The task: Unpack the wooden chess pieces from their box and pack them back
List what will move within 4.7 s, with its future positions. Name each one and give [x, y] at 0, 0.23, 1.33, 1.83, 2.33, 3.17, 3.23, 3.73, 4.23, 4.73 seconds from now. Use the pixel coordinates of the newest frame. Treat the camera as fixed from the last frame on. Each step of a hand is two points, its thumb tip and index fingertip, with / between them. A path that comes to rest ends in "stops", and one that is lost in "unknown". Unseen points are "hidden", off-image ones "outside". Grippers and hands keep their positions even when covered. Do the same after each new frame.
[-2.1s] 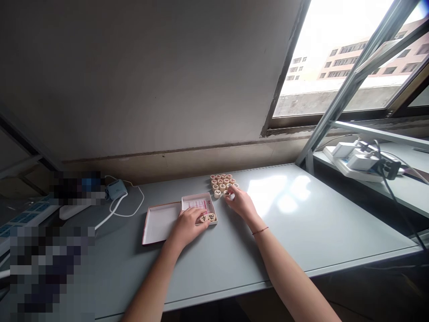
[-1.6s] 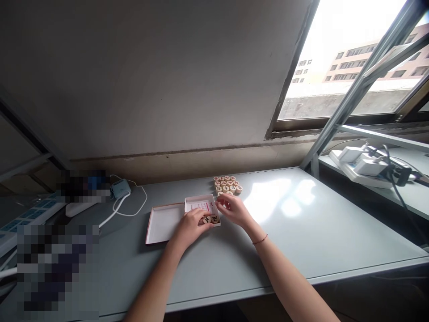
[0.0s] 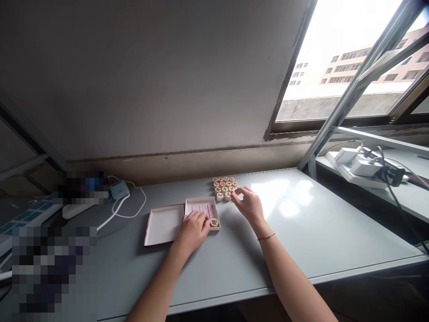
round wooden chess piece: hidden [207, 217] [235, 194] stops
round wooden chess piece: [214, 222] [214, 222] [214, 222] [214, 222] [214, 216] [243, 196] stops
round wooden chess piece: hidden hidden hidden hidden hidden [216, 223] [216, 224] [216, 226] [216, 228] [211, 212]
left hand: [207, 220]/[209, 224] [205, 213]/[207, 214] [184, 214]/[191, 206] [196, 212]/[196, 208] [219, 220]/[215, 216] [216, 223]/[214, 225] [215, 222]/[214, 225] [214, 222]/[214, 226] [215, 225]/[216, 230] [212, 210]/[211, 212]
right hand: [232, 192]/[233, 196] [211, 213]/[209, 206] [237, 199]/[236, 197] [237, 197]/[235, 193] [217, 207]/[217, 212] [244, 194]/[243, 197] [244, 193]/[243, 197] [243, 193]/[242, 196] [243, 192]/[241, 196] [215, 210]/[213, 211]

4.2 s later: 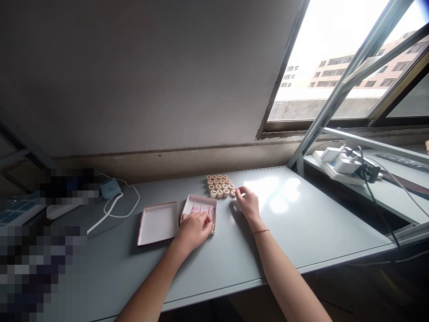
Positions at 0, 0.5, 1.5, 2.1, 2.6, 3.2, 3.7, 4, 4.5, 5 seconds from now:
white cardboard box base: [199, 215] [200, 215] [199, 211] [198, 206] [194, 207] [193, 197] stops
red-edged box lid: [158, 224] [158, 224] [159, 225] [159, 223] [161, 215] [161, 203] stops
folded red-lined chessboard sheet: [201, 210] [201, 210] [201, 210] [201, 210] [191, 209] [225, 209] stops
round wooden chess piece: [210, 224] [205, 210] [233, 191] stops
left hand: [209, 222]/[210, 227] [206, 207]/[205, 209] [182, 210]/[185, 206] [187, 206]/[186, 204] [189, 222]/[185, 223] [186, 210]/[182, 212] [190, 218]/[188, 222] [190, 219]/[189, 225] stops
right hand: [236, 189]/[234, 194] [209, 207]/[206, 209] [235, 195]/[233, 190] [230, 193]/[227, 191] [198, 203]/[196, 202] [231, 206]/[228, 199] [201, 216]/[202, 219] stops

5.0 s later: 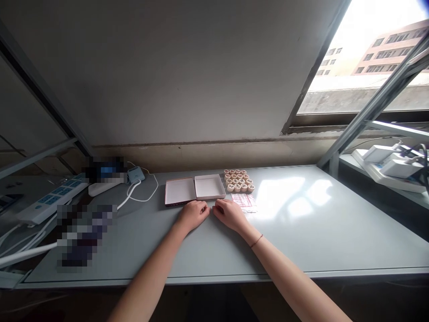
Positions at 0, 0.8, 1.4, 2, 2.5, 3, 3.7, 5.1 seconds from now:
white cardboard box base: [210, 187] [210, 187] [216, 218] [219, 216] stops
folded red-lined chessboard sheet: [244, 202] [237, 205] [241, 201] [212, 213] [219, 217] stops
round wooden chess piece: [227, 171] [227, 171] [227, 171] [227, 171] [224, 172] [218, 172] [206, 203] hidden
round wooden chess piece: hidden hidden hidden hidden hidden hidden [227, 174] [210, 199]
left hand: [207, 208]/[205, 214] [207, 200]/[212, 198] [209, 221]/[212, 217] [203, 195]/[205, 200] [204, 198]/[206, 202] [206, 198]/[207, 200] [210, 207]/[209, 207] [206, 205]/[209, 203]
right hand: [217, 207]/[219, 213] [229, 205]/[229, 205] [247, 204]/[245, 207] [212, 215]/[212, 219] [226, 173]/[225, 171] [216, 173]/[215, 171] [218, 189]/[219, 187] [217, 198]/[213, 200]

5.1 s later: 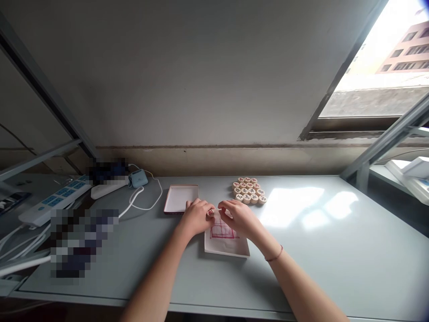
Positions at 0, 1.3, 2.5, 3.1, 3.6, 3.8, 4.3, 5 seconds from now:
round wooden chess piece: [216, 211] [208, 215] hidden [217, 224] stops
stacked pair of wooden chess pieces: [241, 180] [239, 180] [224, 220] [221, 222] stops
stacked pair of wooden chess pieces: [247, 180] [247, 180] [247, 180] [247, 180] [251, 178] [244, 177] [245, 171] [228, 216]
left hand: [211, 217]/[215, 215] [213, 222]/[216, 219] [223, 228]/[220, 228] [216, 225]/[219, 221] [224, 224]/[224, 218] [224, 225]/[224, 219] [227, 228]/[224, 214] [229, 219]/[233, 215]
right hand: [223, 211]/[219, 213] [238, 183]/[239, 181] [231, 209]/[229, 205] [223, 223]/[223, 224] [250, 176]/[248, 176] [244, 177]/[245, 178] [241, 174]/[242, 172] [238, 204]/[236, 201]

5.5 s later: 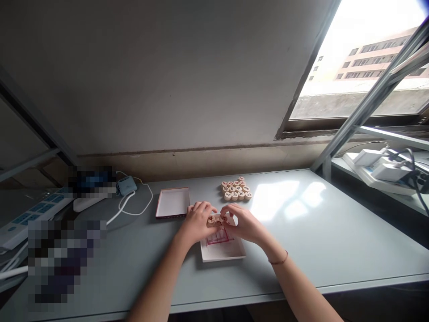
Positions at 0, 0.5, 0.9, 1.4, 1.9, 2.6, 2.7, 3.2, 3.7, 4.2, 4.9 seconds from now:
stacked pair of wooden chess pieces: [241, 179] [241, 179] [242, 177] [240, 179] [227, 184] [226, 220] [228, 220] [227, 219] [225, 215] stops
stacked pair of wooden chess pieces: [224, 184] [224, 184] [224, 184] [224, 184] [224, 184] [224, 184] [224, 184] [224, 184] [224, 184] [222, 183] [209, 197]
left hand: [217, 226]/[217, 215] [214, 224]/[217, 217] [222, 224]/[221, 215] [221, 227]/[222, 219] [225, 219]/[220, 196] [228, 226]/[228, 227] [228, 226]/[228, 227] [212, 229]/[211, 217] [206, 220]/[209, 218] [206, 220]/[210, 216] [209, 204]/[211, 193]
right hand: [224, 222]/[222, 220] [221, 222]/[220, 221] [241, 174]/[243, 176] [240, 180]/[240, 182] [225, 184]/[224, 182] [237, 203]/[236, 202] [233, 209]/[232, 206] [232, 225]/[229, 224] [229, 214]/[226, 208] [222, 185]/[222, 184] [207, 200]/[206, 198]

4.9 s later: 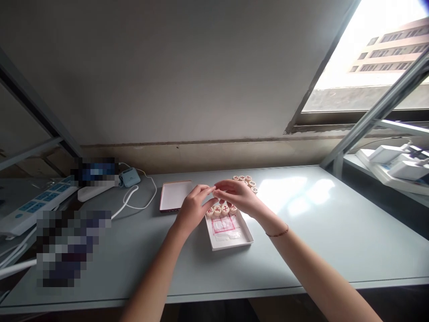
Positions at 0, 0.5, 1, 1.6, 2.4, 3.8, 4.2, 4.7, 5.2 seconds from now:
stacked pair of wooden chess pieces: [214, 191] [212, 218] stops
stacked pair of wooden chess pieces: hidden [237, 178] [237, 178] [237, 178] [234, 178] [221, 220] stops
left hand: [215, 198]/[217, 186] [210, 221]/[213, 221] [203, 213]/[209, 208] [204, 213]/[212, 208] [221, 224]/[223, 217] [222, 223]/[222, 218] [223, 225]/[223, 207] [217, 222]/[222, 208] [219, 225]/[221, 207]
right hand: [214, 193]/[211, 191] [230, 200]/[228, 196] [216, 225]/[213, 225] [222, 209]/[222, 209] [233, 181]/[233, 177] [230, 219]/[223, 217] [222, 221]/[222, 224] [238, 181]/[238, 182] [240, 179]/[239, 177]

